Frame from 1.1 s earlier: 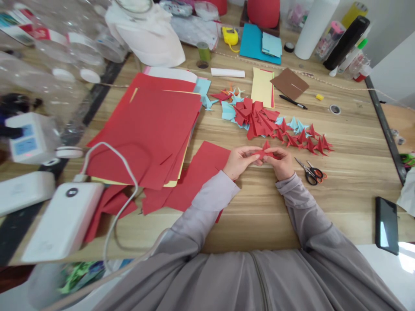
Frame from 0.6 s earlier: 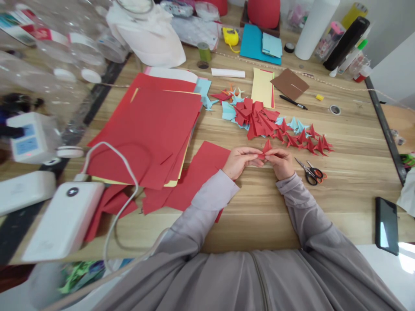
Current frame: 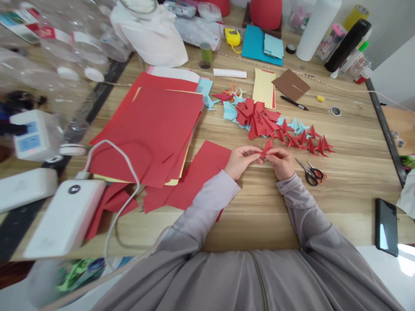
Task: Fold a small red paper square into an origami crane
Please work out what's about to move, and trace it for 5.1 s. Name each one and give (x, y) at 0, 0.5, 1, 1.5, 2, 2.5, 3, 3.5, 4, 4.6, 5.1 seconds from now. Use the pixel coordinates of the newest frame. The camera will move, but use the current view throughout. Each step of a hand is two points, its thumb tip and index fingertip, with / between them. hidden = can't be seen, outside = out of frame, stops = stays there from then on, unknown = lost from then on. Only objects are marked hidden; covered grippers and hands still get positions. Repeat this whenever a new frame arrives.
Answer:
left hand: (263, 155)/(262, 152) (259, 153)/(263, 151) (258, 152)/(260, 148) (260, 151)/(259, 152) (259, 150)/(258, 154) (258, 147)/(258, 152) (264, 153)/(261, 154) (267, 157)/(262, 155) (265, 153)/(261, 155) (262, 151)/(259, 153) (259, 146)/(258, 155)

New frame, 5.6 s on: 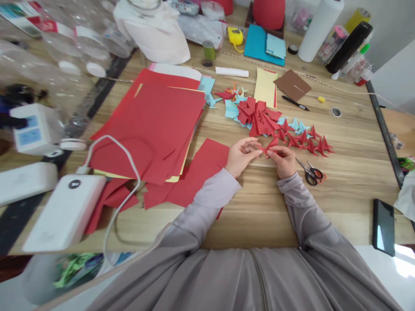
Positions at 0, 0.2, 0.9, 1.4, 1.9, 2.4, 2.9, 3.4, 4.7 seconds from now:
left hand: (264, 151)/(258, 140) (262, 150)/(257, 142) (254, 142)/(257, 140) (265, 152)/(261, 145) (265, 155)/(261, 146) (265, 157)/(262, 147) (266, 161)/(267, 148) (259, 146)/(263, 139) (264, 156)/(261, 147)
right hand: (267, 152)/(269, 150) (265, 153)/(268, 151) (265, 153)/(267, 151) (264, 154)/(267, 153) (268, 151)/(271, 147) (264, 152)/(264, 158) (266, 157)/(264, 162) (267, 153)/(266, 155) (263, 154)/(265, 157)

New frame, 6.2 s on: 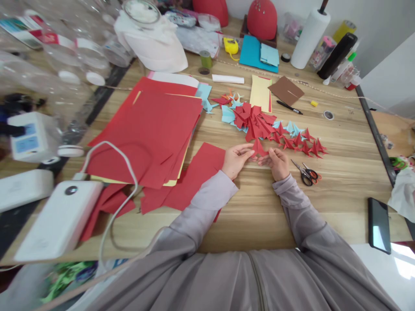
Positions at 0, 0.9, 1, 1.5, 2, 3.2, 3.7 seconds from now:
right hand: (269, 149)/(266, 153) (271, 148)/(272, 154) (273, 147)/(272, 154) (270, 148)/(265, 152) (262, 155)/(263, 154) (264, 152)/(262, 158) (260, 154)/(262, 160)

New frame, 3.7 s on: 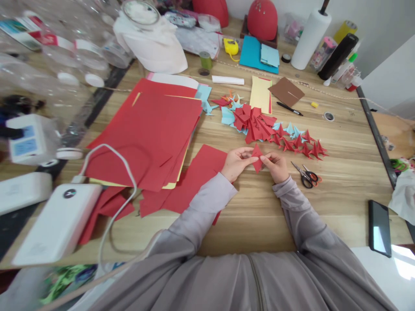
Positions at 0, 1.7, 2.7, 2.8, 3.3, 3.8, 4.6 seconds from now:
folded red origami paper: (257, 157) (256, 159) (256, 151) stops
black-handled scissors: (305, 175) (305, 175) (303, 175) (301, 175) (270, 175) (262, 177) (262, 177)
right hand: (260, 157)/(262, 162) (264, 160)/(267, 162) (307, 182)/(306, 175) (300, 181)/(301, 176) (269, 180)/(264, 173) (261, 182)/(257, 180) (262, 181)/(257, 179)

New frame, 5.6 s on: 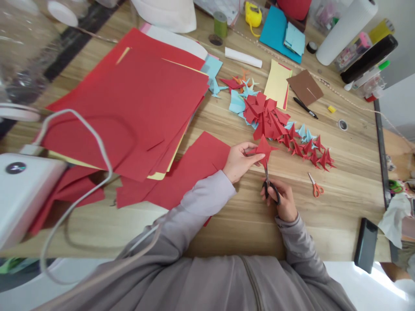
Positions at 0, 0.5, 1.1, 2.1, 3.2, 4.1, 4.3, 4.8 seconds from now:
left hand: (269, 156)/(261, 150) (269, 156)/(261, 150) (268, 155)/(261, 149) (266, 152)/(260, 150) (261, 148)/(258, 144) (263, 148)/(260, 144) (261, 147)/(259, 144) (261, 145)/(258, 143)
right hand: (266, 188)/(260, 181) (266, 188)/(261, 182) (265, 187)/(261, 181) (262, 191)/(260, 181) (260, 193)/(260, 181) stops

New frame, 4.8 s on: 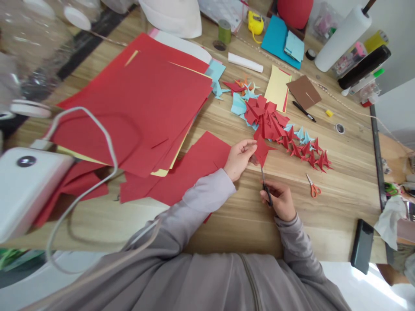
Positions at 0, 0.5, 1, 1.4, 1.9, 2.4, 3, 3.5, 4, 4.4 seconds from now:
folded red origami paper: (261, 150) (262, 147) (271, 172) (278, 170) (273, 168) (269, 166) (263, 173) (261, 173) (271, 167) (270, 170)
black-handled scissors: (265, 185) (297, 187) (307, 193) stops
left hand: (260, 145)/(258, 143) (260, 152)/(259, 144) (263, 172)/(270, 164) (266, 164)/(267, 164) (271, 171)/(264, 165) (264, 168)/(258, 163) (268, 170)/(262, 157) (263, 159)/(260, 156) (264, 170)/(266, 168) (266, 175)/(268, 169)
right hand: (257, 194)/(258, 185) (297, 191)/(298, 186) (273, 180)/(287, 159) (273, 172)/(275, 171) (281, 167)/(283, 159) (261, 175)/(260, 165) (264, 175)/(271, 170) (266, 171)/(274, 168) (273, 168)/(268, 162) (273, 169)/(269, 163)

